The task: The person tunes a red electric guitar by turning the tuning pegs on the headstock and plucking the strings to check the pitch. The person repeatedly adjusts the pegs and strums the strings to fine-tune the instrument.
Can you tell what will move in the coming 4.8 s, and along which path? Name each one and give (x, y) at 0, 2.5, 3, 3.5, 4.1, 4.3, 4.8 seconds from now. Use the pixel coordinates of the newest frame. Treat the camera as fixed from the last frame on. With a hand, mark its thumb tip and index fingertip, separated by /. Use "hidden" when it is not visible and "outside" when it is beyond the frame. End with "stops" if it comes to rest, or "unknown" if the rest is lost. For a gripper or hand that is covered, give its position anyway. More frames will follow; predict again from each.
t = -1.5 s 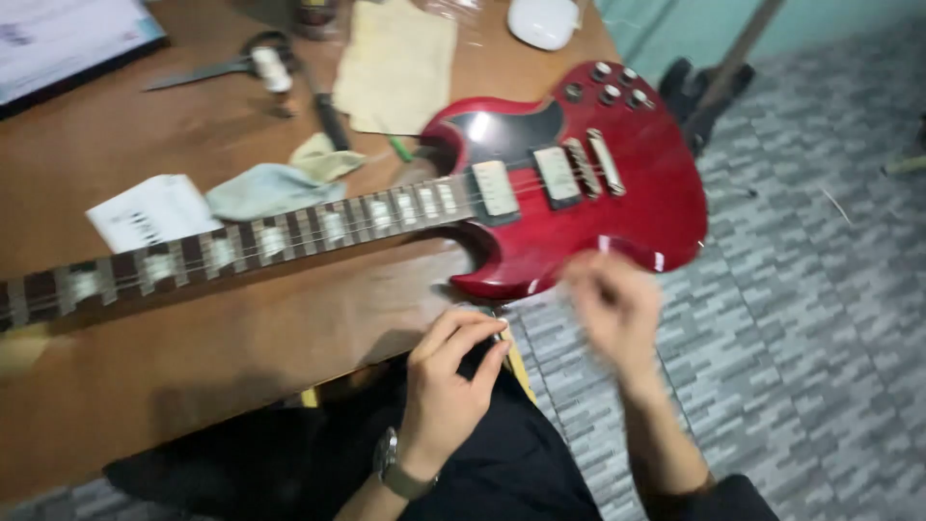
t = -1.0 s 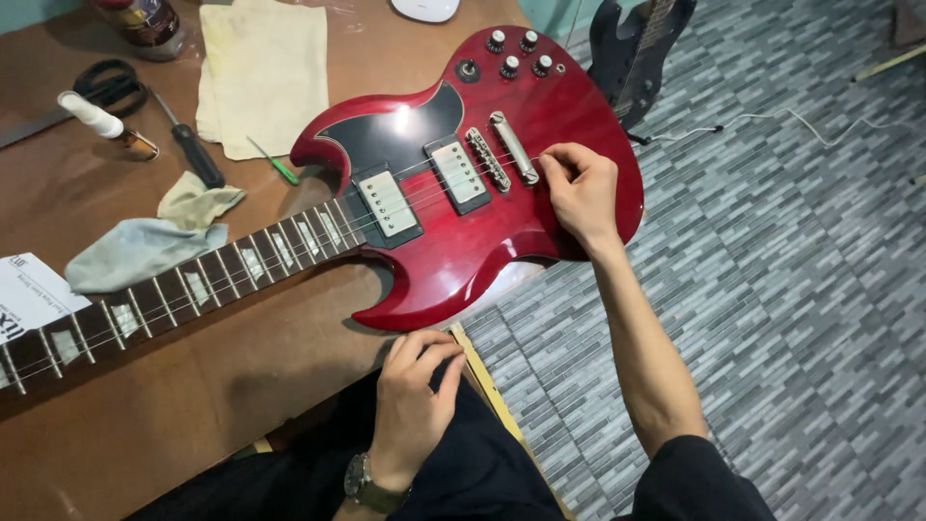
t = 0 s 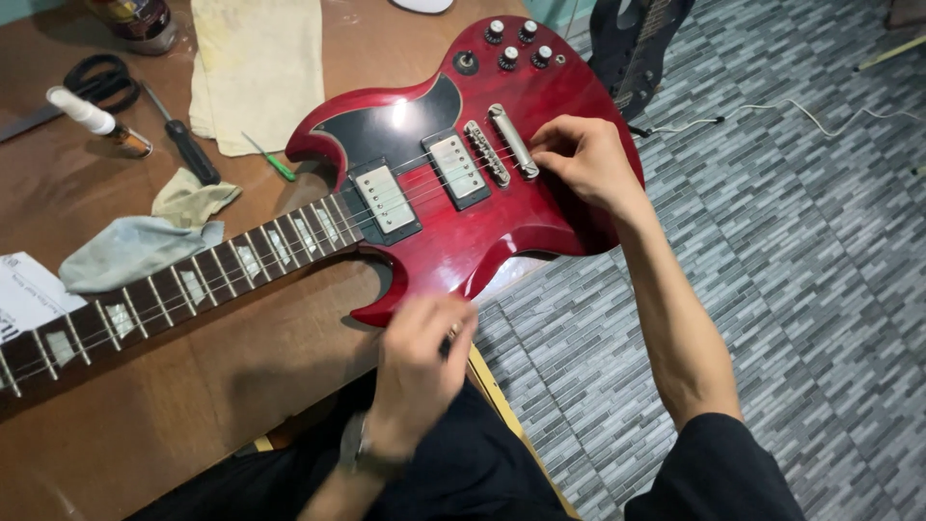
metal guitar string: (521, 158) (211, 309) (213, 308) (160, 343) (60, 410) (40, 436) (22, 419)
right hand: (530, 158)/(531, 146) (538, 169)/(533, 158) (539, 173)/(535, 159) (401, 217)/(385, 212) outside outside outside

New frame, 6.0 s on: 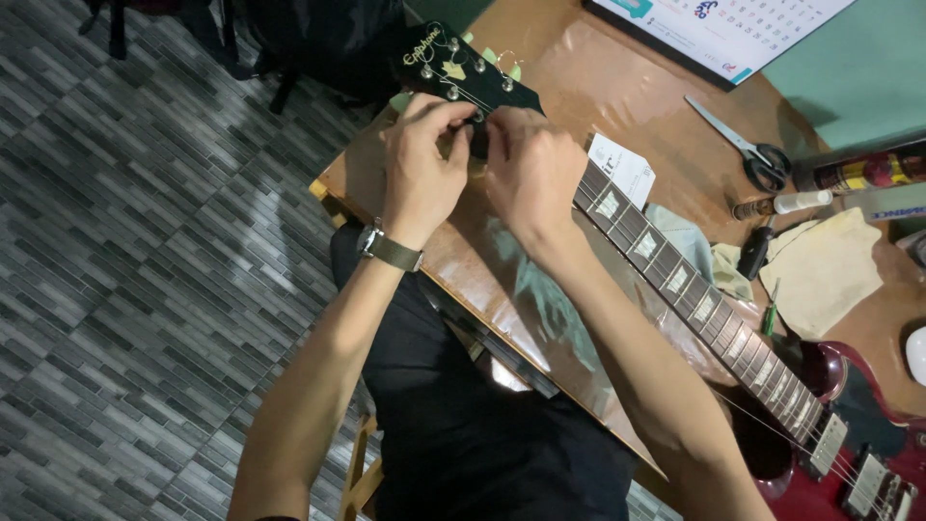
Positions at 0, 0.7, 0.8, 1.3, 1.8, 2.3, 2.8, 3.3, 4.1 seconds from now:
metal guitar string: (680, 333) (678, 340) (677, 340) (676, 342) (687, 339) (691, 331) (696, 332) (696, 305) (692, 309)
left hand: (464, 129)/(475, 108) (467, 130)/(475, 111) (468, 131)/(475, 111) (469, 131)/(475, 112) (471, 117)/(471, 116) (469, 119)/(469, 116) (454, 115)/(451, 113) (452, 111)/(451, 113) (451, 115)/(447, 122)
right hand: (499, 126)/(490, 131) (502, 109)/(498, 111) (502, 111)/(497, 112) (502, 111)/(494, 114) (499, 117)/(492, 121) (516, 115)/(506, 118) (526, 128)/(511, 126) (592, 176)/(577, 167) (566, 201)/(565, 168)

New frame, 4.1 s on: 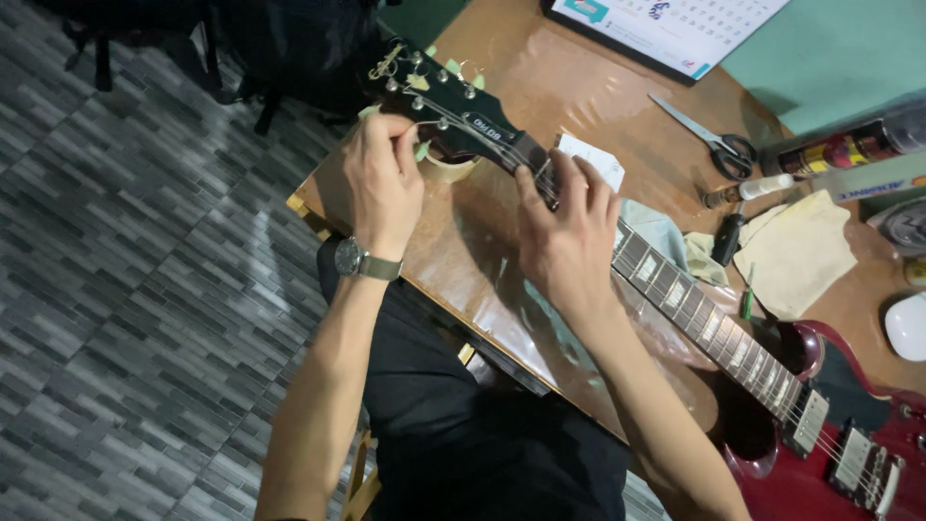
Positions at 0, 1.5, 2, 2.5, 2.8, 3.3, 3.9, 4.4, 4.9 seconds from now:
metal guitar string: (651, 297) (594, 268) (606, 272) (631, 280) (626, 275) (648, 296) (656, 304) (660, 300) (663, 301)
right hand: (527, 202)/(522, 170) (839, 467)/(831, 460) (808, 437)/(797, 429) (738, 364)/(729, 355) (607, 251)/(600, 245) (526, 201)/(508, 172) (539, 219)/(509, 170) stops

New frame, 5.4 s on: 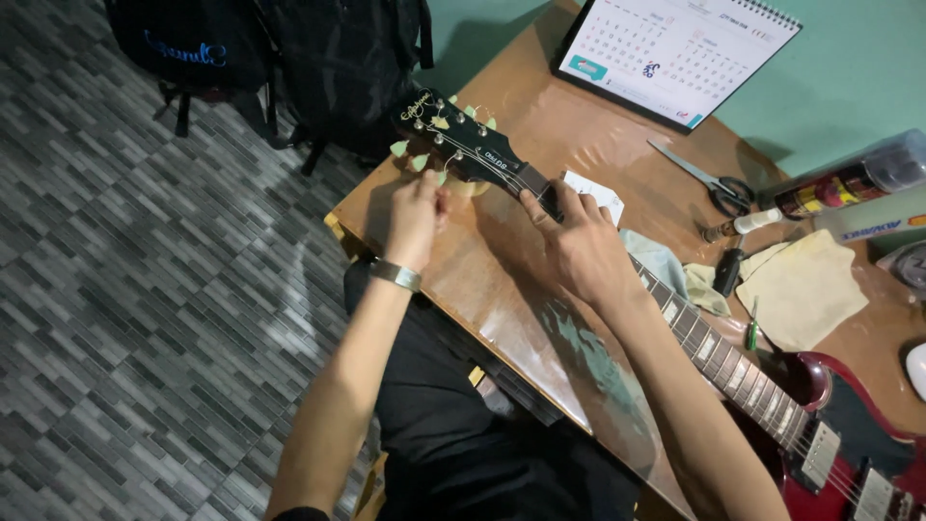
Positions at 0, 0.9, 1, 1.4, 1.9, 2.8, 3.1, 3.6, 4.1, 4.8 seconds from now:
left hand: (430, 169)/(444, 195) (446, 170)/(442, 188) (453, 181)/(434, 179) (448, 177)/(435, 179) (431, 167)/(444, 194) (431, 168)/(436, 180) (430, 164)/(439, 186) (441, 175)/(442, 189) (448, 176)/(427, 173) (431, 167)/(443, 193)

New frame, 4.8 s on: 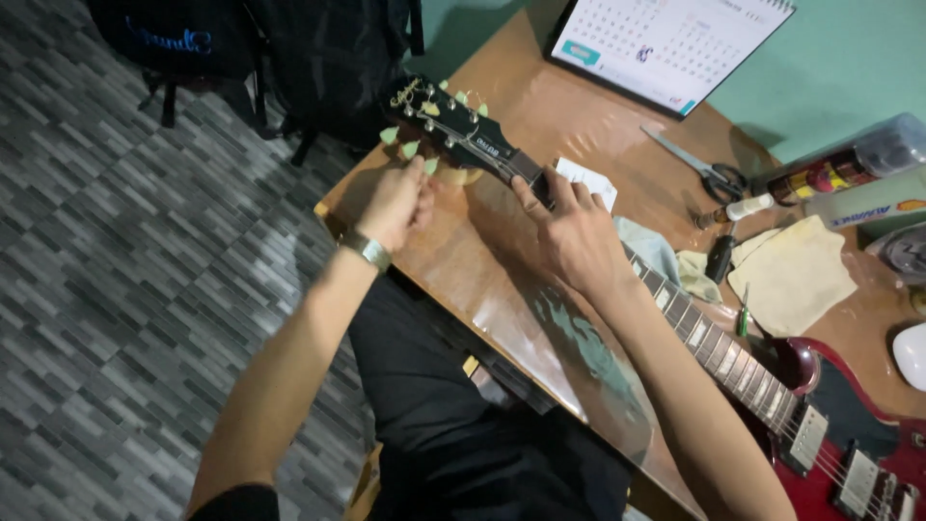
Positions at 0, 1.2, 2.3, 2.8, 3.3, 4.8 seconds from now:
metal guitar string: (655, 305) (657, 300) (632, 276) (642, 300) (634, 300) (603, 276)
left hand: (422, 158)/(434, 184) (431, 163)/(422, 174) (401, 179)/(405, 169) (392, 161)/(366, 195) unknown
right hand: (549, 224)/(516, 180) (551, 229)/(527, 187) (693, 314)/(691, 286) (782, 471)/(835, 463) (772, 468)/(809, 456) (764, 467)/(828, 452)

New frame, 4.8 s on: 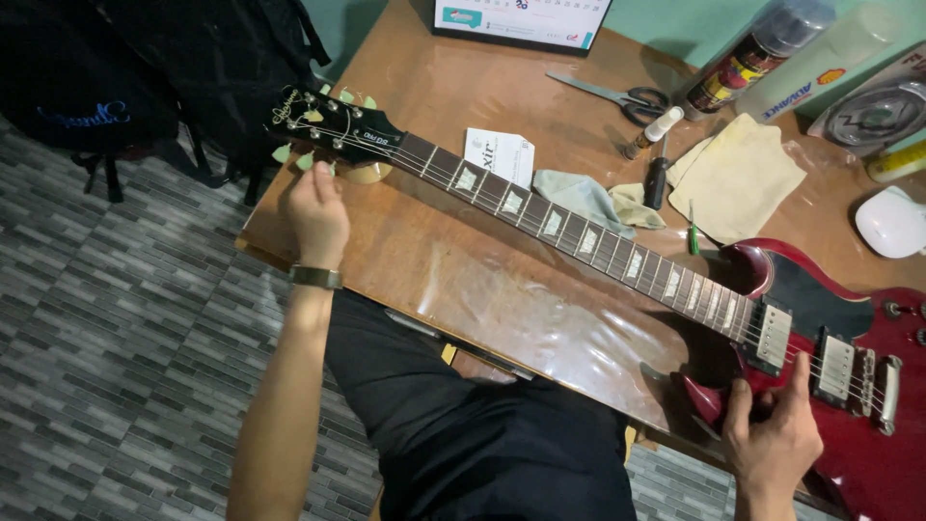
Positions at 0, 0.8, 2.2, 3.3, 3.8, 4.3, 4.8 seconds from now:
metal guitar string: (550, 236) (569, 258) (585, 253) (587, 253) (585, 254) stops
left hand: (320, 166)/(336, 185) (327, 180)/(309, 199) (323, 169)/(333, 186) (339, 174)/(325, 172) (338, 179)/(326, 176) (335, 172)/(327, 178) (328, 172)/(329, 185)
right hand: (743, 383)/(799, 353) (744, 387)/(768, 364) (790, 389)/(808, 386) (796, 389)/(813, 377) (792, 386)/(807, 377) (794, 389)/(804, 383) (789, 387)/(789, 387)

